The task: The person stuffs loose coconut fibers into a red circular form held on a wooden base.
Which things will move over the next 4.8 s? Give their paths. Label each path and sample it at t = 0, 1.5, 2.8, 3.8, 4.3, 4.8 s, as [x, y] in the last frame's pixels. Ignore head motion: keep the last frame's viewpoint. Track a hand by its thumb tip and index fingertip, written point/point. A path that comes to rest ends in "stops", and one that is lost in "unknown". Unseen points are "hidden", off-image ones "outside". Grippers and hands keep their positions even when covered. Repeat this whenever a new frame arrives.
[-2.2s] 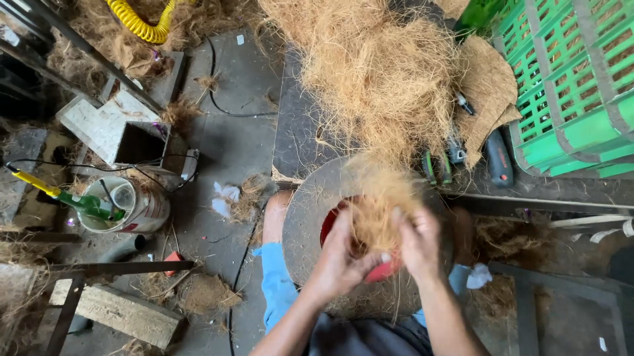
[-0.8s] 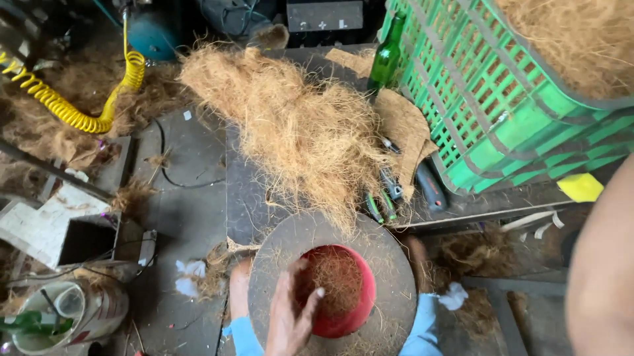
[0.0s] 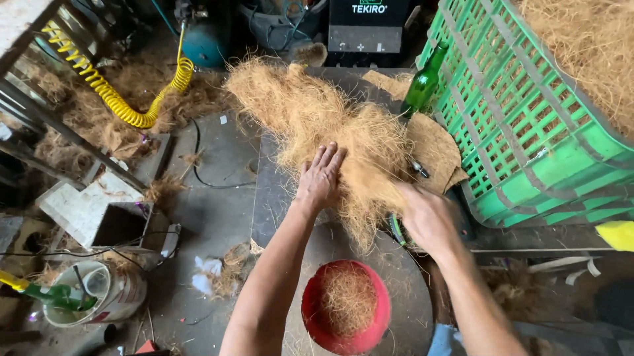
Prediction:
tuft of coconut fibers: [376, 188] [378, 340] [347, 304] [351, 309] [355, 299] [367, 304]
left hand: [340, 187]/[343, 150] [338, 331]/[322, 327] [350, 329]/[359, 300] [334, 300]/[321, 311] [328, 297]/[332, 287] [340, 312]/[331, 316]
right hand: [412, 208]/[395, 191] [408, 346]/[410, 335] [374, 315]/[365, 313] [375, 297]/[372, 288] [406, 278]/[405, 270] [391, 285]/[387, 279]

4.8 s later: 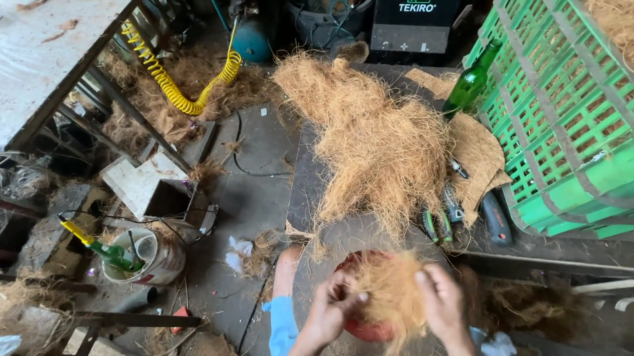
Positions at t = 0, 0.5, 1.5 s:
tuft of coconut fibers: [393, 291] [386, 296] [377, 290]
left hand: [367, 293]/[358, 295] [375, 292]/[365, 288] [347, 280]/[341, 274]
right hand: [419, 276]/[414, 271] [425, 273]/[414, 275] [406, 280]/[400, 264]

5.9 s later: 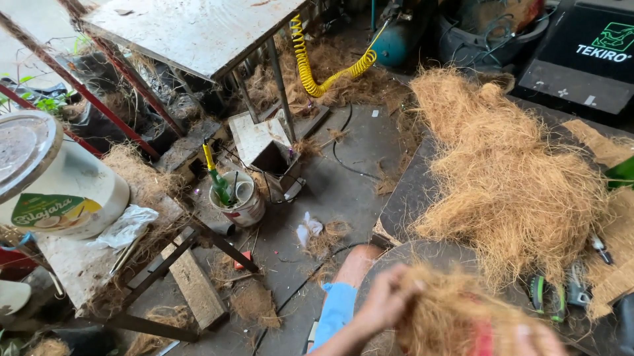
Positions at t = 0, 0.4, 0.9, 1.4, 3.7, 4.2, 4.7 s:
tuft of coconut fibers: [451, 314] [441, 278] [457, 304] [449, 300] [434, 326] [437, 324] [434, 320]
left hand: [424, 282]/[425, 278] [431, 258]/[439, 252] [432, 259]/[446, 255] [418, 264]/[405, 275] [437, 305]/[434, 292] stops
right hand: [544, 331]/[535, 315] [453, 289]/[460, 278] [478, 304]/[483, 297] [514, 302]/[511, 287] unknown

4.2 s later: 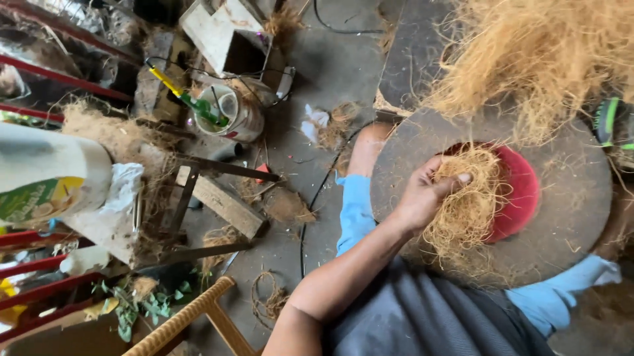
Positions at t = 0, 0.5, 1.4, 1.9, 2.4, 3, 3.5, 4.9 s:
tuft of coconut fibers: [466, 201] [462, 196] [505, 196] [476, 187] [493, 188] [476, 191] [507, 187] hidden
left hand: [466, 178]/[464, 162] [463, 179]/[462, 162] [483, 196]/[474, 156] [442, 169]/[444, 170] [449, 175]/[445, 156] [427, 164]/[430, 157] [469, 185]/[455, 149] [542, 145]/[536, 94]

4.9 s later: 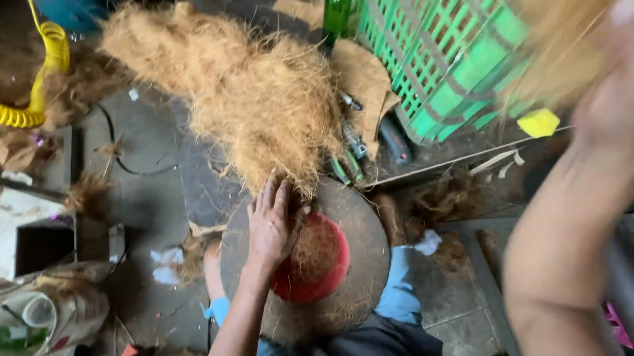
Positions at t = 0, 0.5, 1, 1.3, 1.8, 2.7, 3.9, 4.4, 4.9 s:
tuft of coconut fibers: hidden [250, 177] [225, 191] [288, 212] [310, 244] [300, 249] [346, 204] hidden hidden
left hand: [307, 207]/[286, 179] [272, 187]/[236, 172] [230, 198]/[208, 183] [292, 246]/[275, 224] [280, 249]/[276, 252] [271, 249]/[273, 252] [265, 253]/[259, 250] [286, 254]/[280, 243] [290, 223]/[283, 213]

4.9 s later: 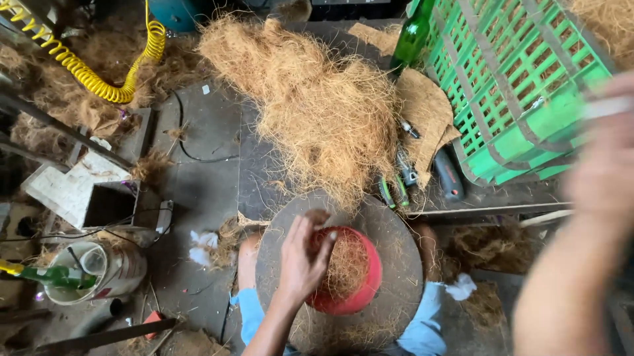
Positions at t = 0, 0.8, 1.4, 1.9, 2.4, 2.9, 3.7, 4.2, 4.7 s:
tuft of coconut fibers: hidden [374, 88] [370, 77] [470, 90] [395, 181] [331, 259] [326, 250] [330, 257] [329, 267]
left hand: [334, 231]/[329, 221] [350, 174]/[355, 119] [350, 175]/[352, 125] [347, 166]/[353, 118] [351, 169]/[350, 118] [327, 263]/[329, 260] [323, 262]/[319, 256] [279, 264]/[275, 246] [308, 266]/[305, 268]
right hand: [621, 97]/[590, 92] [375, 106]/[383, 84] [399, 68]/[392, 69] [513, 88]/[521, 89] unknown

